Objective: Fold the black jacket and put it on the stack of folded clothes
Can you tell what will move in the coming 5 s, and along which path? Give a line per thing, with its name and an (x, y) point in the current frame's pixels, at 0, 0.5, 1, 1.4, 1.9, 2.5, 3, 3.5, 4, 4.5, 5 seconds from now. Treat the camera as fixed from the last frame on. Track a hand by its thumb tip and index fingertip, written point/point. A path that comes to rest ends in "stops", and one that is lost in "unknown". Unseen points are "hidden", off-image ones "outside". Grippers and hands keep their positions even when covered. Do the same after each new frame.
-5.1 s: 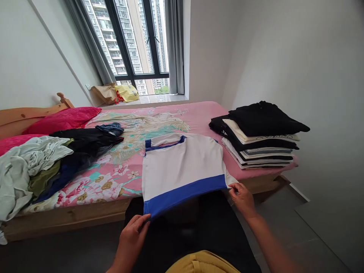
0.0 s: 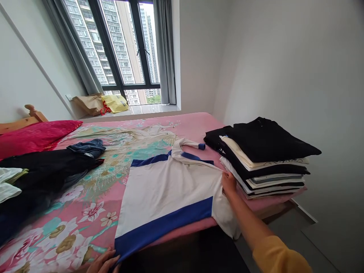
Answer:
white and blue long-sleeved polo shirt: (171, 191) (167, 193) (162, 195) (161, 194) (163, 194) (160, 179) (155, 174) (154, 176) (155, 174) (156, 176) (156, 178)

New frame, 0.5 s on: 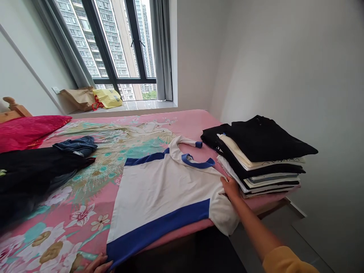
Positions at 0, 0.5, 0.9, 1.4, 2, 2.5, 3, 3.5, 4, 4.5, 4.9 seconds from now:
white and blue long-sleeved polo shirt: (162, 194) (157, 198) (156, 197) (158, 195) (155, 180) (150, 174) (149, 176) (150, 174) (151, 176) stops

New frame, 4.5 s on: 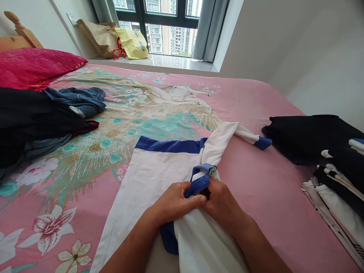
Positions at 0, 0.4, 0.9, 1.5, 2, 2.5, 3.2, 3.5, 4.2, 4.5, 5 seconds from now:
left hand: (200, 196)/(198, 200) (193, 188)/(197, 195) (195, 193)/(199, 198) (200, 205)/(193, 204) (198, 195)/(188, 198) (205, 203)/(190, 207) (199, 201)/(192, 205) (198, 196)/(189, 202) (196, 191)/(184, 201) (197, 193)/(186, 203) (200, 203)/(192, 208)
right hand: (199, 192)/(200, 193) (200, 189)/(203, 192) (201, 190)/(202, 191) (211, 176)/(211, 182) (213, 179)/(211, 175) (215, 174)/(215, 174) (203, 194)/(200, 193) (203, 194)/(200, 194) (204, 195)/(199, 195) (204, 194)/(200, 193) (205, 194)/(203, 197)

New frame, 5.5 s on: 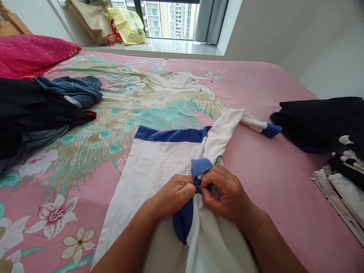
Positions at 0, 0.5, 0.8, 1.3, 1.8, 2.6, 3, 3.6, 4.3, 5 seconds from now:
white and blue long-sleeved polo shirt: (179, 186) (179, 185) (179, 186) (179, 186) (179, 186) (180, 186) (181, 186) (181, 187) (180, 188) (173, 202)
left hand: (192, 187)/(185, 191) (194, 186)/(185, 191) (196, 189)/(185, 194) (194, 190)/(187, 196) (195, 190)/(186, 194) (197, 190)/(187, 195) (196, 190)/(192, 198) (194, 183)/(191, 191) (201, 191)/(200, 193) (190, 169)/(192, 173)
right hand: (207, 185)/(206, 189) (208, 186)/(207, 188) (208, 188)/(207, 189) (205, 187)/(207, 185) (205, 190)/(207, 188) (206, 192)/(206, 191) (213, 191)/(215, 189) (215, 181)/(221, 184) (210, 193)/(229, 203) (183, 236)/(191, 221)

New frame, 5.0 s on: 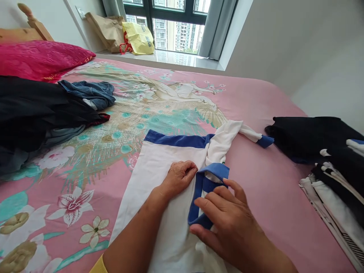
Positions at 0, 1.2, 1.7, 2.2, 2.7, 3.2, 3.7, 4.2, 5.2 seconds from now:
white and blue long-sleeved polo shirt: (181, 196) (201, 204) (200, 201) (203, 200) (202, 200) (202, 201) (201, 199) (203, 197) (201, 193)
left hand: (196, 169)/(196, 173) (195, 171)/(197, 174) (195, 171)/(197, 174) (195, 170)/(197, 174) (195, 171)/(197, 174) (195, 171)/(197, 173) (196, 170)/(197, 172) (195, 170)/(196, 172) (176, 159)/(176, 153)

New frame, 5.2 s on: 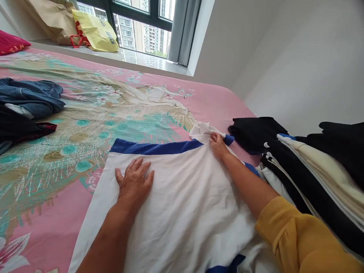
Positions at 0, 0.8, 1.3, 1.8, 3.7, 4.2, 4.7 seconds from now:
white and blue long-sleeved polo shirt: (179, 201) (177, 196) (175, 194) (174, 189) (188, 212) (183, 210) (188, 217)
left hand: (150, 170)/(150, 163) (121, 143)/(116, 143) (127, 140)/(121, 139) (120, 138)/(117, 134) outside outside outside
right hand: (211, 139)/(214, 132) (207, 156)/(205, 145) (202, 133)/(205, 136) (205, 128)/(207, 130) unknown

